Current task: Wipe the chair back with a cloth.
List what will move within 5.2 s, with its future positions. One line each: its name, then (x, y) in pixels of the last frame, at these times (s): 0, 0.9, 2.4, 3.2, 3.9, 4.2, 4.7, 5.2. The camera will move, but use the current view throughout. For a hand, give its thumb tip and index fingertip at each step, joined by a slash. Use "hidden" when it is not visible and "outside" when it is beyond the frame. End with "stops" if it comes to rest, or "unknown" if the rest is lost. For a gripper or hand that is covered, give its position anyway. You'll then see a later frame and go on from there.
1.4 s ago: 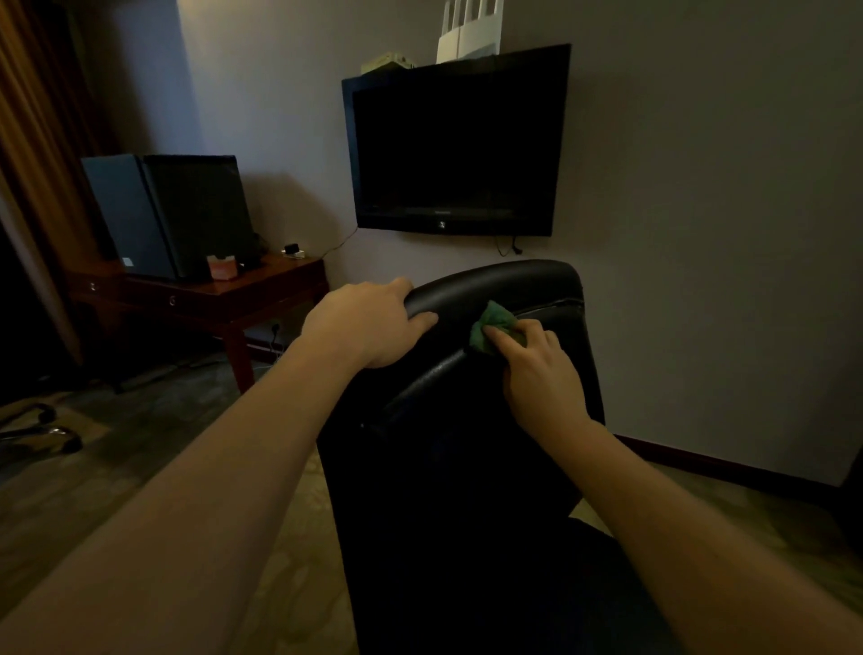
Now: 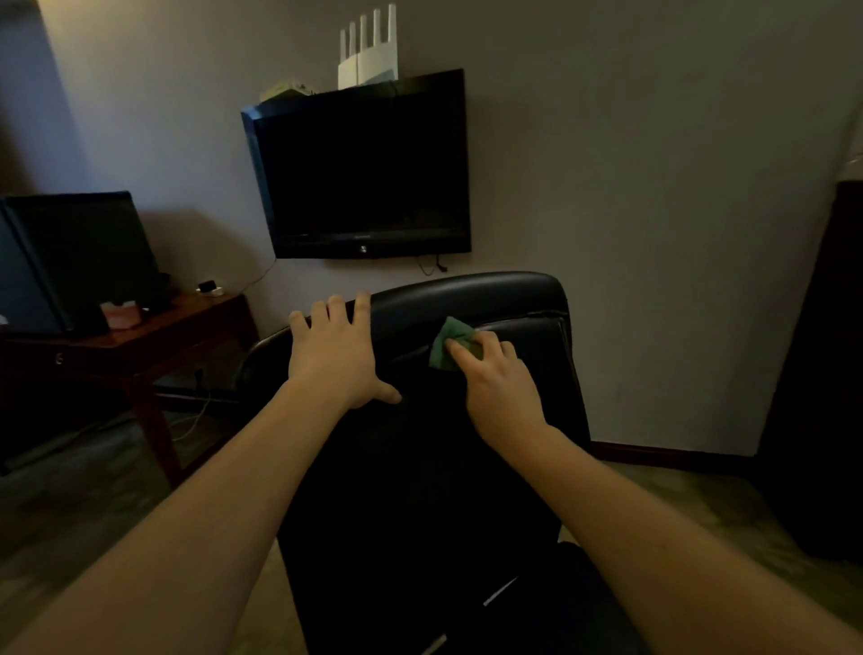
green cloth: (453, 344) (598, 326) outside outside outside outside outside outside
black leather swivel chair: (425, 493) (563, 477) outside outside outside outside outside outside
left hand: (403, 394)/(366, 288) (506, 353)/(498, 262) outside outside outside outside outside outside
right hand: (466, 374)/(451, 333) (603, 359)/(590, 318) outside outside outside outside outside outside

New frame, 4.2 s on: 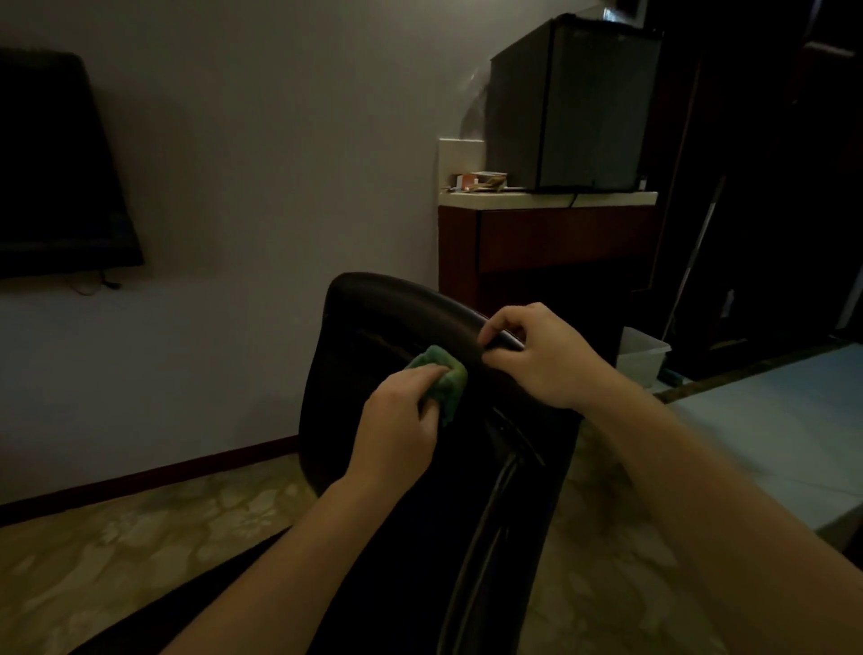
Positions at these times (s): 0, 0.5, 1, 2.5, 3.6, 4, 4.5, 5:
green cloth: (441, 378) (464, 399) (484, 424) (499, 419) (511, 438) (441, 425) (476, 458) (454, 445)
black leather swivel chair: (411, 513) (408, 542) (407, 528) (392, 521) (388, 528) (391, 534) stops
left hand: (435, 397)/(446, 359) (447, 416)/(465, 379) (466, 449)/(487, 414) (491, 426)/(499, 415) (518, 471)/(524, 447) (420, 446)/(438, 410) (465, 487)/(481, 457) (434, 469)/(455, 440)
right hand: (479, 350)/(477, 337) (490, 365)/(473, 365) (490, 356)/(475, 356) (483, 346)/(470, 342) (495, 363)/(475, 358) (494, 368)/(476, 359) (488, 415)/(523, 337) (489, 430)/(495, 410)

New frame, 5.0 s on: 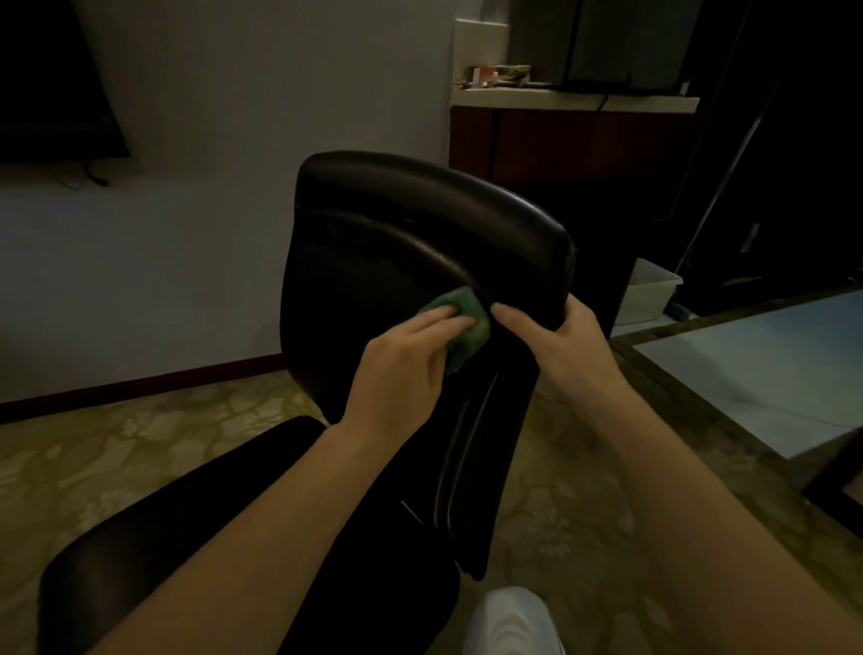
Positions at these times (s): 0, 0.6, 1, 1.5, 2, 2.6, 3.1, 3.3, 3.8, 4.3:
green cloth: (460, 324) (441, 379) (475, 353) (460, 385) (460, 384) (455, 372) (444, 387) (460, 345) (437, 425) (452, 395)
left hand: (437, 347)/(461, 320) (422, 404)/(448, 378) (459, 385)/(481, 353) (437, 404)/(463, 380) (446, 406)/(465, 385) (437, 390)/(461, 367) (430, 406)/(451, 383) (446, 367)/(465, 338) (430, 448)/(443, 431) (446, 415)/(464, 397)
right hand: (498, 306)/(506, 289) (501, 307)/(501, 294) (506, 316)/(508, 302) (493, 328)/(499, 315) (495, 331)/(501, 311) (483, 347)/(495, 323) (479, 344)/(553, 274) (485, 343)/(524, 254) (489, 340)/(512, 274) (489, 342)/(510, 286)

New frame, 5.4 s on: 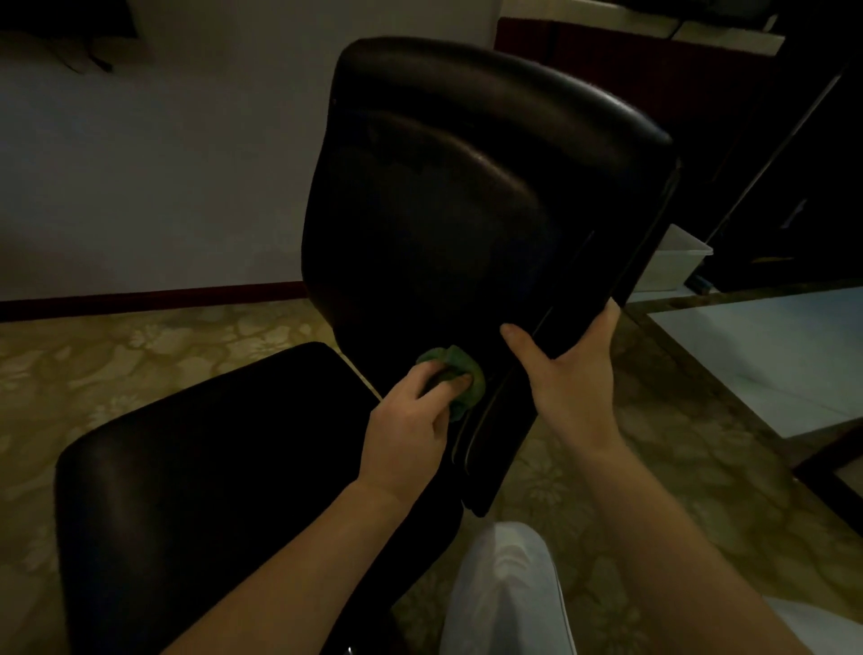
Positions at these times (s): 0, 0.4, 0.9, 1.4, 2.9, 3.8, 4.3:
green cloth: (454, 380) (461, 354) (453, 401) (479, 354) (456, 391) (428, 461) (443, 428)
black leather swivel chair: (414, 331) (415, 334) (419, 328) (422, 332) (413, 340) (414, 346) (425, 366)
left hand: (442, 402)/(460, 379) (442, 373)/(466, 350) (445, 418)/(457, 400) (462, 381)/(484, 354) (442, 410)/(459, 390) (417, 486)/(431, 469) (428, 442)/(444, 413)
right hand: (509, 326)/(574, 284) (501, 331)/(569, 289) (518, 332)/(570, 290) (517, 346)/(557, 314) (505, 350)/(551, 322) (481, 391)/(542, 359) (480, 396)/(545, 363)

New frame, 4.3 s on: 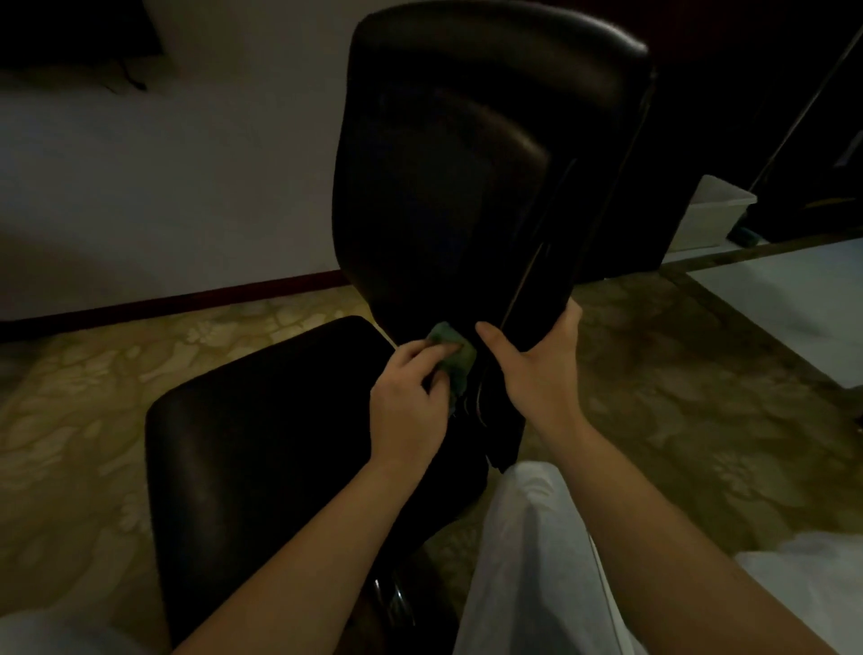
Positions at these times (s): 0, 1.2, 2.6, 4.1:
green cloth: (450, 357) (452, 400) (442, 409) (459, 447)
black leather swivel chair: (429, 300) (433, 310) (423, 319) (422, 323)
left hand: (437, 369)/(451, 343) (447, 415)/(454, 400) (436, 424)/(443, 412) (449, 455)/(454, 443)
right hand: (480, 320)/(542, 289) (483, 326)/(545, 296) (462, 376)/(533, 345) (463, 379)/(535, 346)

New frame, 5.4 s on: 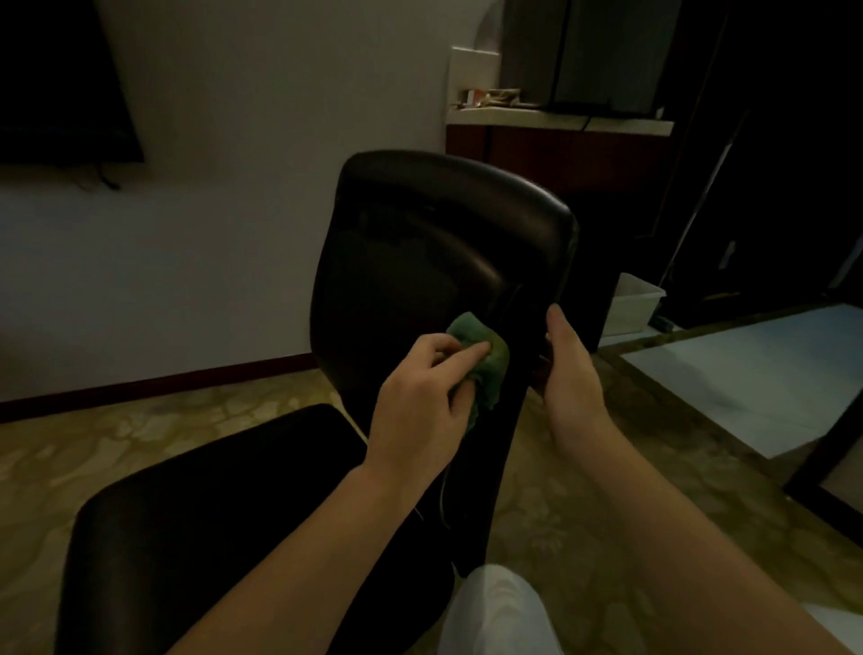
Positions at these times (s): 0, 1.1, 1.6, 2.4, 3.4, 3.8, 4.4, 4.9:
green cloth: (479, 358) (488, 360) (476, 348) (474, 367) (476, 365) (446, 424) (453, 407) (453, 415)
left hand: (467, 380)/(480, 340) (479, 380)/(491, 354) (465, 367)/(481, 342) (463, 387)/(487, 365) (467, 383)/(492, 363) (433, 457)/(458, 434) (440, 435)/(461, 411) (445, 436)/(464, 412)
right hand: (547, 308)/(514, 314) (500, 295)/(496, 301) (504, 301)/(499, 307) (507, 304)/(501, 301) (505, 304)/(502, 302) (503, 306)/(499, 303) (483, 347)/(498, 336) (487, 362)/(485, 361)

